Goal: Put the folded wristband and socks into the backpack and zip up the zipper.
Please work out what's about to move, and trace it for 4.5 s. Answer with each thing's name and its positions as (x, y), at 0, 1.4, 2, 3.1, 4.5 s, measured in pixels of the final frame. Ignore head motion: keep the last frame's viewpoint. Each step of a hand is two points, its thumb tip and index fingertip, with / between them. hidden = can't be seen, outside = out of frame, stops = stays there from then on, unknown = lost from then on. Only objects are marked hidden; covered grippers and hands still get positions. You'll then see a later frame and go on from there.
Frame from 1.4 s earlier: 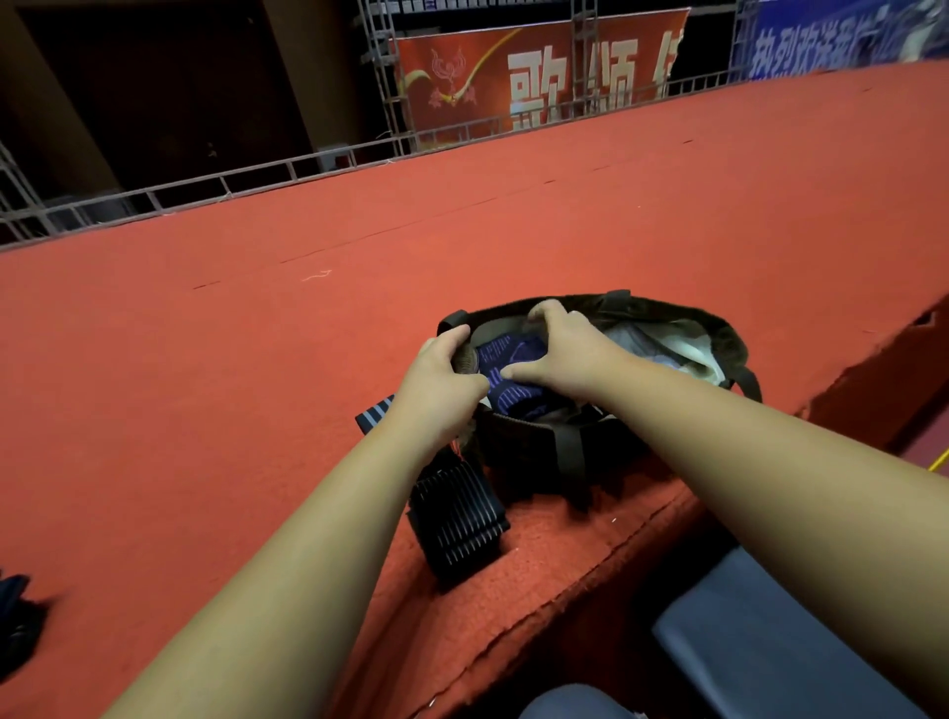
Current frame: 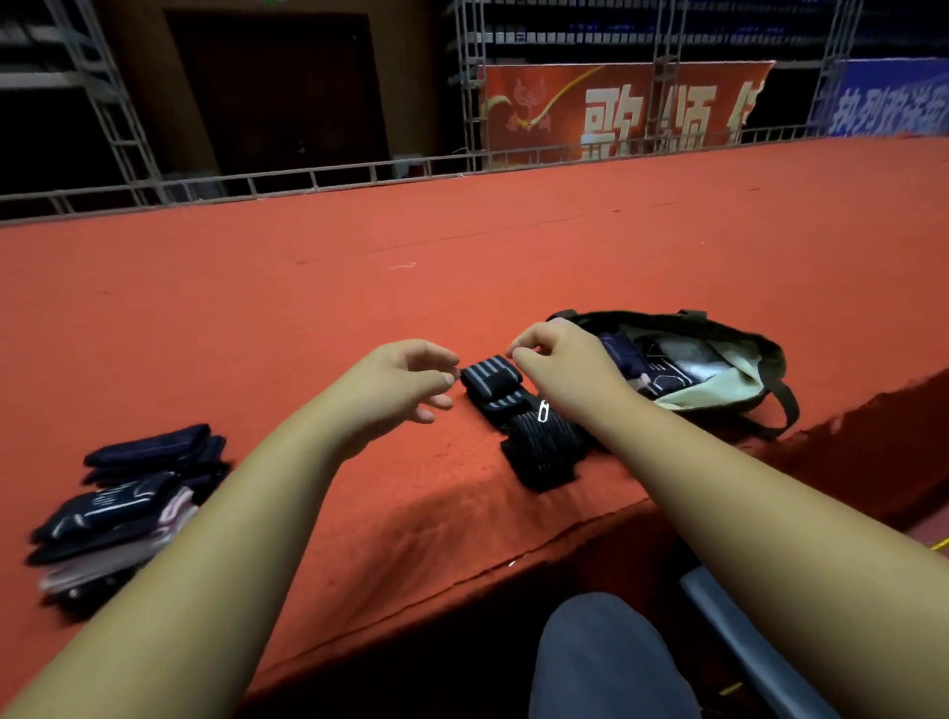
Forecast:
black and pink patterned folded socks: (111, 541) (125, 562) (117, 573) (190, 508) (547, 422)
left hand: (443, 381)/(456, 368) (139, 543)/(149, 494) (128, 583)/(144, 554) (215, 490)/(233, 493) (535, 415)/(537, 429)
right hand: (521, 353)/(509, 359) (175, 580)/(154, 533) (173, 581)/(151, 541) (251, 487)/(251, 491) (542, 402)/(540, 410)

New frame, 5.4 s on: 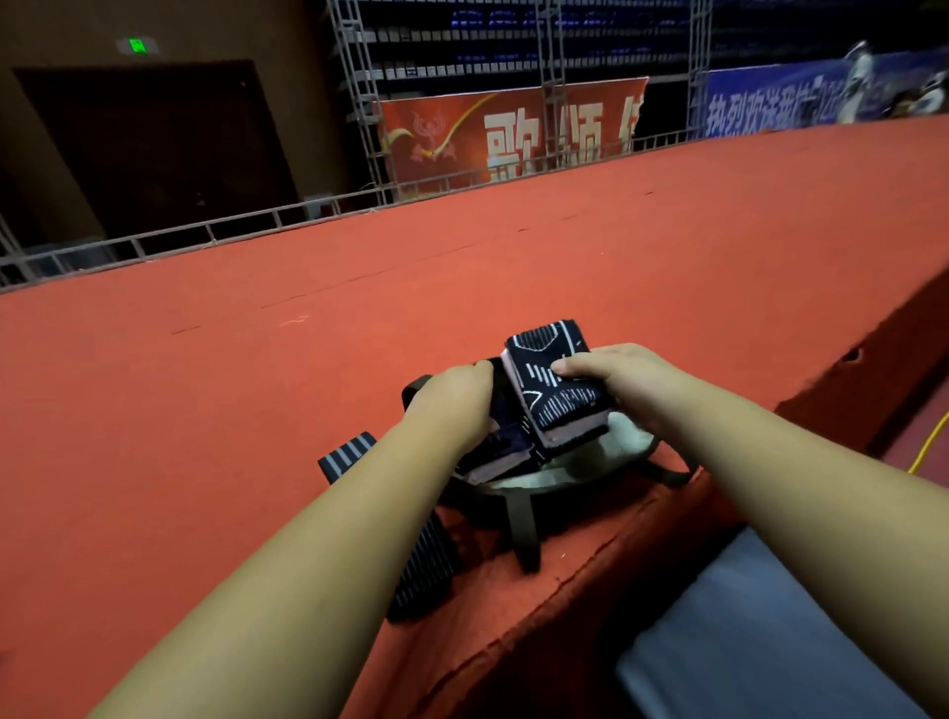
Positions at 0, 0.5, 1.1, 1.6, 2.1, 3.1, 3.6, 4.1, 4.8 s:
olive green tote bag: (541, 467) (535, 458) (540, 411) (540, 427) (541, 442) (514, 459) stops
black and pink patterned folded socks: (556, 385) (538, 408) (540, 393) (545, 409) (539, 415) (545, 407) stops
left hand: (483, 421)/(477, 384) (488, 416)/(527, 361) (544, 417)/(538, 383) (531, 427)/(527, 388) (470, 404)/(487, 405) outside outside outside outside
right hand: (559, 375)/(559, 383) (528, 379)/(526, 388) (607, 341)/(573, 307) (588, 375)/(544, 370) (583, 392)/(541, 379) (117, 665)/(80, 676) outside outside outside

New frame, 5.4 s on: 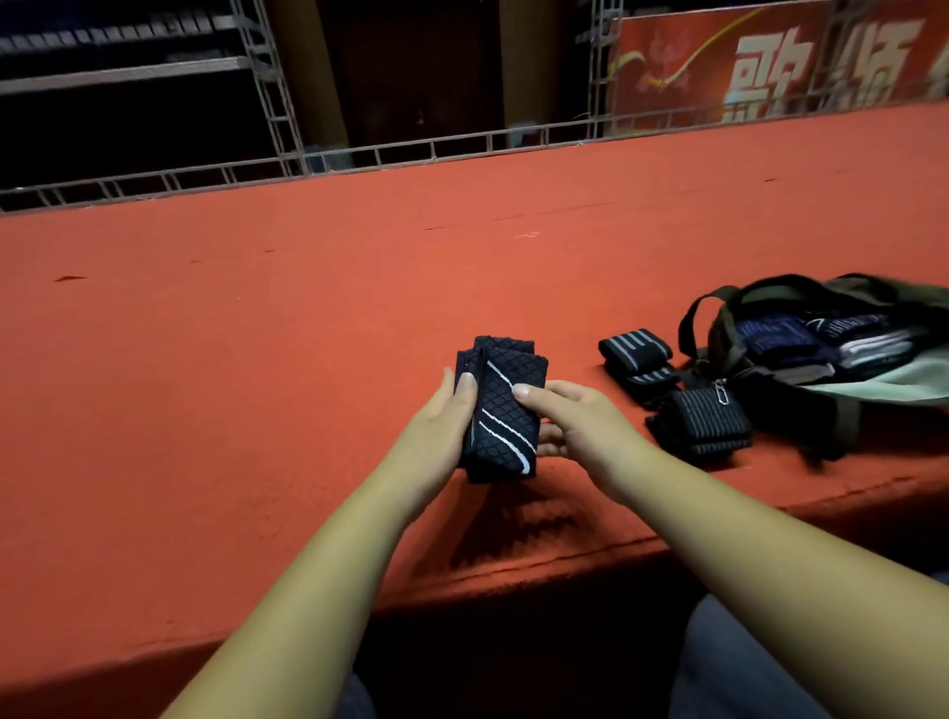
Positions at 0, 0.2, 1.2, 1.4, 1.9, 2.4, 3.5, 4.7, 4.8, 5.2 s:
olive green tote bag: (830, 363) (830, 363) (830, 363) (830, 363) (858, 370) (864, 352) (860, 342) (870, 356) (866, 334) (861, 362)
navy and black folded socks: (501, 409) (557, 410) outside outside outside outside outside outside (947, 318) outside
left hand: (471, 367)/(474, 368) (515, 362)/(519, 359) outside/(904, 311) (892, 296)/(891, 308) (842, 298)/(887, 293) (892, 308)/(893, 238) (894, 332)/(925, 289) (874, 329)/(940, 325) (882, 324)/(910, 329) (876, 328)/outside
right hand: (518, 391)/(511, 396) (558, 390)/(550, 392) outside/(922, 311) outside outside outside/(940, 274) outside outside outside outside

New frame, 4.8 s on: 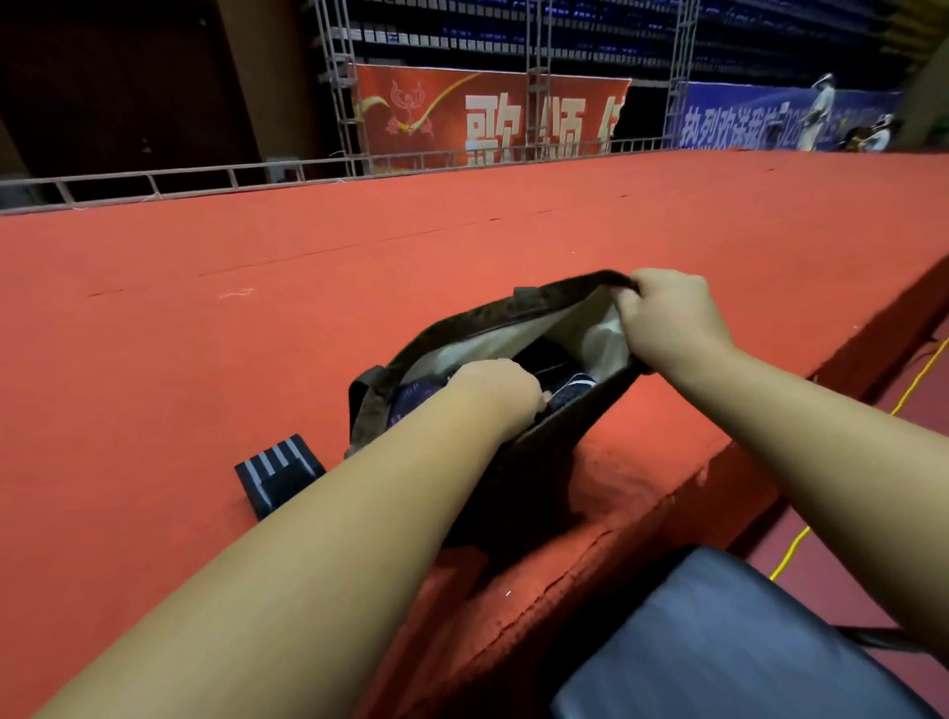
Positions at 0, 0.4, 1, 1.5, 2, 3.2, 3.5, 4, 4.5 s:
olive green tote bag: (512, 408) (516, 437) (508, 435) (495, 448) (495, 448) (495, 448) (495, 448) (495, 448) (484, 438)
black pinstriped folded wrap: (338, 606) (338, 606) (338, 606) (338, 606) (325, 601) (349, 618) (384, 529) (406, 415) (403, 427)
black pinstriped folded wrap: hidden hidden hidden (336, 650) (336, 650) (305, 642) (328, 613) stops
left hand: (516, 400)/(546, 394) (508, 407)/(576, 377) (478, 416)/(526, 391) (247, 505)/(294, 495) (297, 590)/(296, 564) (297, 680)/(303, 614) (285, 651)/(303, 609) (372, 462)/(384, 447) (336, 460)/(353, 423)
right hand: (624, 291)/(631, 314) (617, 338)/(624, 365) (612, 336)/(626, 340) (466, 394)/(457, 382) (337, 575)/(370, 568) (361, 653)/(364, 613) (401, 542)/(398, 525) (431, 389)/(437, 419) (420, 420)/(445, 432)

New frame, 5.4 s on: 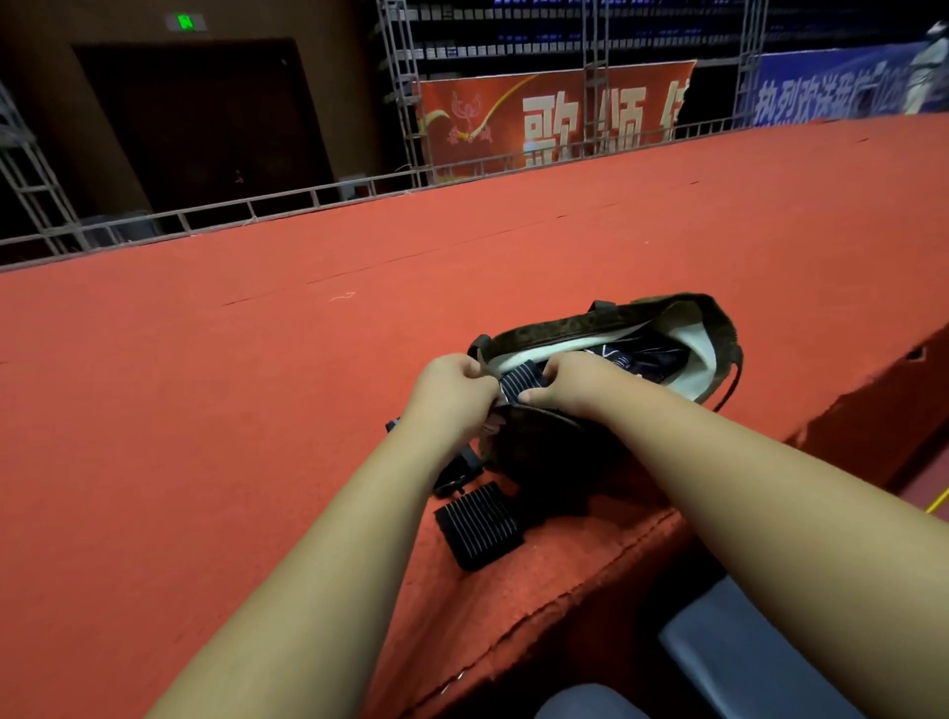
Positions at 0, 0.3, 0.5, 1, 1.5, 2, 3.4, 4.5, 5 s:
olive green tote bag: (601, 393) (594, 384) (590, 381) (591, 397) (591, 397) (591, 397) (587, 406) (590, 395) (590, 395)
black pinstriped folded wrap: (479, 526) (479, 526) (479, 526) (479, 526) (477, 530) (482, 542) (582, 354) stops
left hand: (484, 400)/(491, 401) (478, 372)/(494, 366) (471, 371)/(485, 368) (442, 468)/(452, 459) (472, 524)/(457, 502) (467, 551)/(462, 521) (533, 339)/(547, 345) (459, 360)/(461, 337) (379, 450)/(368, 436)
right hand: (520, 395)/(547, 395) (524, 386)/(556, 386) (520, 390)/(544, 391) (579, 371)/(569, 382) (507, 527)/(516, 514) (498, 555)/(504, 526) (598, 328)/(597, 336) (593, 398)/(601, 374) (492, 539)/(482, 530)

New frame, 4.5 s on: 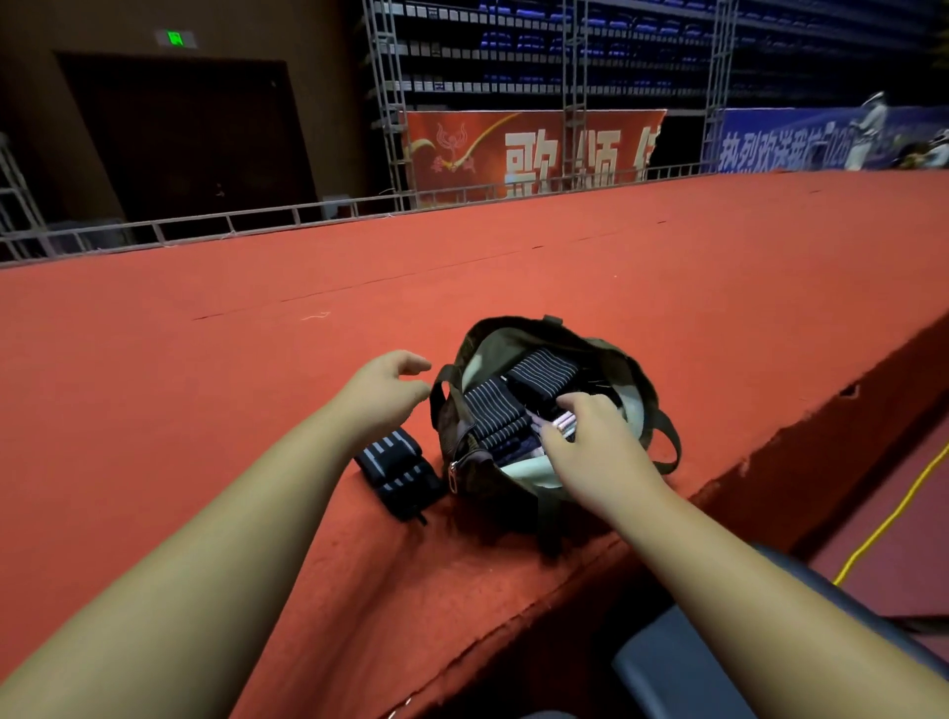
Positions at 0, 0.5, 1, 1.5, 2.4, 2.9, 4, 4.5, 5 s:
olive green tote bag: (546, 422) (546, 422) (546, 422) (546, 422) (546, 422) (546, 422) (546, 422) (554, 438) (555, 404)
black wristbands with wide gray stripes: (397, 471) (397, 471) (393, 472) (391, 485) (275, 606) (296, 618) (515, 422) (597, 344) (603, 342)
left hand: (424, 386)/(427, 363) (341, 473)/(331, 458) (392, 455)/(378, 462) (406, 498)/(387, 470) (285, 557)/(304, 547) (301, 586)/(296, 542) (512, 404)/(506, 395) (576, 345)/(579, 344) (593, 343)/(579, 341)
right hand: (549, 426)/(558, 403) (446, 562)/(438, 553) (456, 581)/(456, 566) (445, 583)/(453, 568) (355, 588)/(334, 596) (376, 605)/(341, 587) (536, 421)/(524, 420) (646, 343)/(648, 362) (637, 298)/(640, 319)

